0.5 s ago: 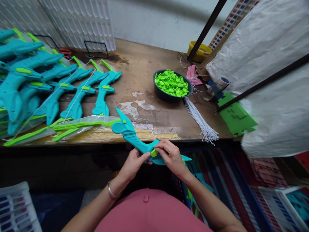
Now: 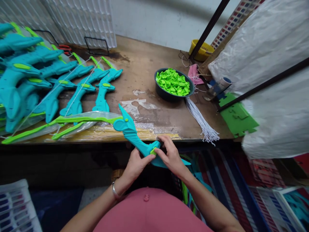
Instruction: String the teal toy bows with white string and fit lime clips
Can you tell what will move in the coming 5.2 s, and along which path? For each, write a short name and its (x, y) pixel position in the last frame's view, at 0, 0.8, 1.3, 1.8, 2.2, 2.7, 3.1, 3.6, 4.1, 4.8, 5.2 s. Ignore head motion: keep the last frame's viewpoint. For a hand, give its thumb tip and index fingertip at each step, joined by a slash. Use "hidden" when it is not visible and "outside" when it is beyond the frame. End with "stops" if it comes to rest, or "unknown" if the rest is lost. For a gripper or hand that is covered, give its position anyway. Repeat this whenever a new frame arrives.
teal toy bow with lime limbs: (151, 151) (155, 154) (151, 166) (146, 161) (146, 160) (150, 160) (151, 160) (154, 172) (151, 172) (123, 153) (134, 157)
lime plastic clip: (153, 152) (155, 158) (150, 171) (146, 165) (146, 164) (150, 164) (153, 163) (154, 176) (152, 176) (123, 157) (134, 162)
white string: hidden hidden hidden hidden (198, 118) (201, 113) (151, 155) (151, 166) (151, 152) (224, 149) (175, 138)
left hand: (155, 154)/(151, 150) (152, 154)/(155, 148) (150, 160)/(150, 154) (144, 150)/(146, 151) (144, 150)/(145, 149) (151, 150)/(150, 149) (156, 145)/(156, 143) (158, 162)/(157, 161) (155, 163)/(153, 163) (113, 144)/(116, 142) (128, 149)/(127, 149)
right hand: (156, 148)/(155, 139) (158, 159)/(157, 154) unknown

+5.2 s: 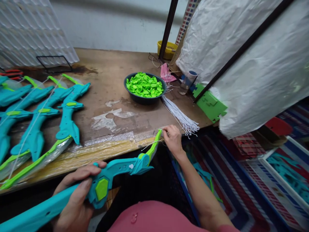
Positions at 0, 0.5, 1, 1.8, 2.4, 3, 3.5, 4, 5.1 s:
teal toy bow with lime limbs: (100, 184) (100, 183) (98, 182) (142, 183) outside outside outside outside outside
lime plastic clip: (101, 189) (101, 187) (99, 187) (136, 194) outside hidden hidden hidden hidden
white string: (157, 141) (158, 142) (156, 145) (195, 173) (126, 170) outside outside outside (114, 223)
left hand: (91, 176)/(90, 177) (92, 174)/(90, 175) (87, 176)/(87, 167) (16, 199)/(41, 179) (25, 196)/(47, 186) outside outside outside (13, 224)/(52, 207)
right hand: (165, 130)/(163, 132) (164, 130)/(162, 133) (161, 131)/(159, 133) (199, 154)/(200, 154) (117, 161)/(112, 167) (40, 225)/outside (44, 229)/outside (56, 219)/outside (49, 223)/outside

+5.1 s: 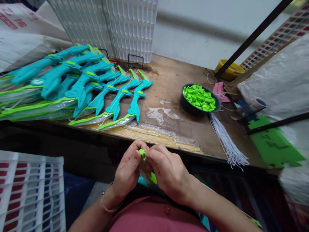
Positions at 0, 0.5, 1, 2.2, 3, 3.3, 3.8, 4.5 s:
teal toy bow with lime limbs: (179, 201) (178, 199) (185, 197) (191, 199) (193, 197) (193, 198) (198, 201) (205, 211)
white string: (205, 186) (201, 178) (160, 156) (162, 161) (160, 163) (159, 161) (164, 161) (174, 171)
left hand: (138, 150)/(146, 154) (147, 150)/(152, 148) (153, 150)/(154, 153) (156, 148)/(153, 154) (156, 148)/(154, 156) (157, 148)/(155, 155) (160, 147)/(158, 154) (161, 148)/(158, 157)
right hand: (149, 162)/(141, 156) (156, 158)/(149, 158) (164, 152)/(161, 155) (163, 149)/(159, 154) (162, 150)/(157, 153) (163, 149)/(159, 151) (171, 149)/(167, 149) (165, 153)/(165, 155)

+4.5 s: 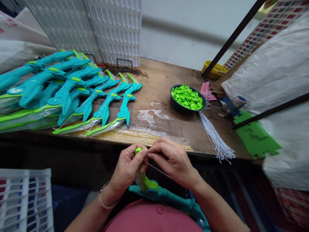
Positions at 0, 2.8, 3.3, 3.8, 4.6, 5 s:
teal toy bow with lime limbs: hidden hidden hidden (135, 113) (149, 112) (158, 124)
lime plastic clip: hidden hidden hidden hidden (175, 123) (177, 136)
right hand: (150, 154)/(150, 155) (170, 166)/(171, 169) (194, 120)/(190, 120) (189, 103)/(192, 101) (174, 123)/(175, 125) (177, 136)/(180, 137)

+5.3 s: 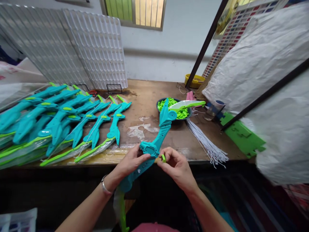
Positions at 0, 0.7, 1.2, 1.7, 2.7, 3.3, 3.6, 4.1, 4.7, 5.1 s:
teal toy bow with lime limbs: (149, 150) (153, 154) (153, 154) (153, 155) (155, 163) (156, 160) (148, 154) (130, 140) (134, 141) (140, 145)
lime plastic clip: (163, 158) (155, 156) (155, 156) (155, 156) (154, 166) (155, 162) (145, 150) hidden hidden hidden
lime plastic clip: hidden hidden hidden hidden hidden hidden hidden hidden (176, 111) (163, 138)
left hand: (153, 154)/(151, 151) (155, 157)/(154, 158) (154, 157)/(155, 157) (155, 158)/(156, 158) (155, 167)/(152, 167) (154, 162)/(153, 153) (154, 166)/(147, 143) (128, 139)/(135, 149) (134, 142)/(136, 147) (140, 147)/(140, 148)
right hand: (158, 161)/(168, 163) (155, 161)/(154, 157) (157, 161)/(155, 156) (157, 162)/(154, 157) (153, 171)/(153, 161) (154, 166)/(155, 161) (155, 162)/(150, 153) (170, 112)/(172, 110) (175, 106)/(175, 106) (164, 135)/(166, 137)

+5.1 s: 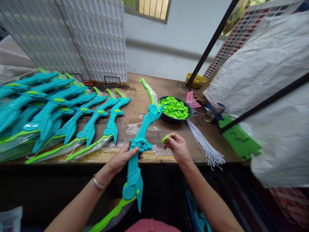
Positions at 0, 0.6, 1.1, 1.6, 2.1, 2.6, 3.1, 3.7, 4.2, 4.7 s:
teal toy bow with lime limbs: (140, 145) (150, 151) (152, 156) (152, 163) (147, 172) (143, 182) (142, 182) (145, 171) (158, 165) (155, 193)
lime plastic clip: (165, 139) (158, 155) (158, 158) (155, 165) (149, 177) (145, 188) (143, 187) (146, 173) (158, 165) (155, 195)
white string: hidden hidden hidden hidden hidden hidden hidden (204, 146) (172, 196) (172, 169)
left hand: (141, 147)/(140, 147) (154, 158)/(153, 153) (159, 160)/(154, 155) (157, 167)/(150, 172) (150, 175)/(144, 177) (147, 185)/(144, 183) (145, 183)/(141, 187) (145, 182)/(141, 177) (155, 174)/(158, 172) (150, 203)/(153, 197)
right hand: (167, 136)/(168, 138) (162, 156)/(164, 154) (162, 159)/(163, 164) (157, 167)/(157, 163) (206, 136)/(191, 135) (194, 144)/(191, 146) (203, 145)/(196, 148) (197, 143)/(199, 143) (167, 182)/(168, 184) (181, 155)/(179, 153)

